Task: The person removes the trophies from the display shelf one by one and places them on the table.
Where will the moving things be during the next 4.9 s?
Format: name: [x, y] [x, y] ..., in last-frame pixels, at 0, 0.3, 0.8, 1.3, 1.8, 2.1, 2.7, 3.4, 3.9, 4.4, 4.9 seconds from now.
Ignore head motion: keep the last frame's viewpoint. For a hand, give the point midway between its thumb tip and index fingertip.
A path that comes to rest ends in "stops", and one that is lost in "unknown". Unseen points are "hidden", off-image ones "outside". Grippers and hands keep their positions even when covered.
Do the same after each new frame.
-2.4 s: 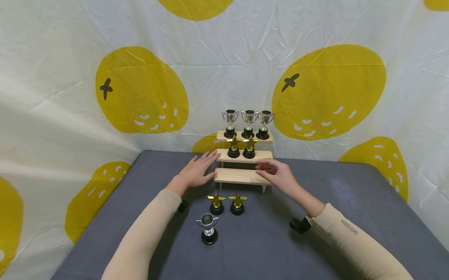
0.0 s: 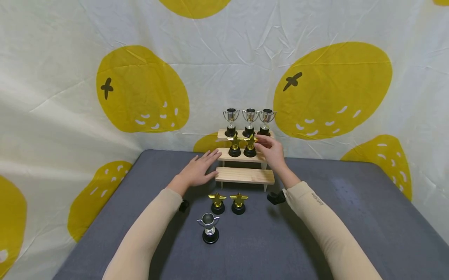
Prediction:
gold winged trophy: [250, 147] [251, 147] [253, 149] [256, 152] [257, 161] [258, 168] [261, 179] [261, 189] [260, 197] [260, 204] [259, 205]
right hand: [259, 139] [259, 139] [263, 140] [266, 144] [267, 154] [268, 161] [272, 173] [271, 184] [270, 192] [269, 198] [268, 200]

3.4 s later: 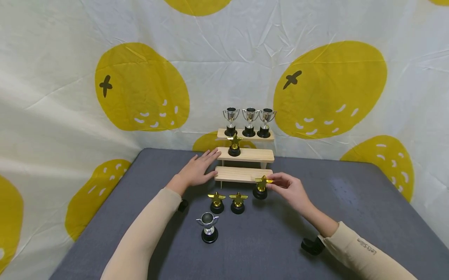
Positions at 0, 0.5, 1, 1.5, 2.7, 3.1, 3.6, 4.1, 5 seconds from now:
gold winged trophy: [261, 188] [260, 197] [260, 204] stops
right hand: [271, 183] [270, 192] [269, 197] [268, 200] [277, 186] [277, 171] [271, 154] [260, 143] [246, 139]

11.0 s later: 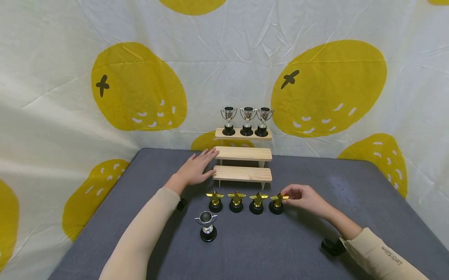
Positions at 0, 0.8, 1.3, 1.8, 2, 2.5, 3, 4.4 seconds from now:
right hand: [286, 201] [286, 202] [291, 195] [293, 175] [291, 164] [286, 136] [284, 117] unknown

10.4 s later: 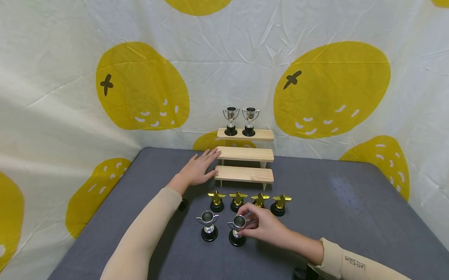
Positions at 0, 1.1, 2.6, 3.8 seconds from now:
right hand: [241, 228] [258, 192] [268, 120] unknown

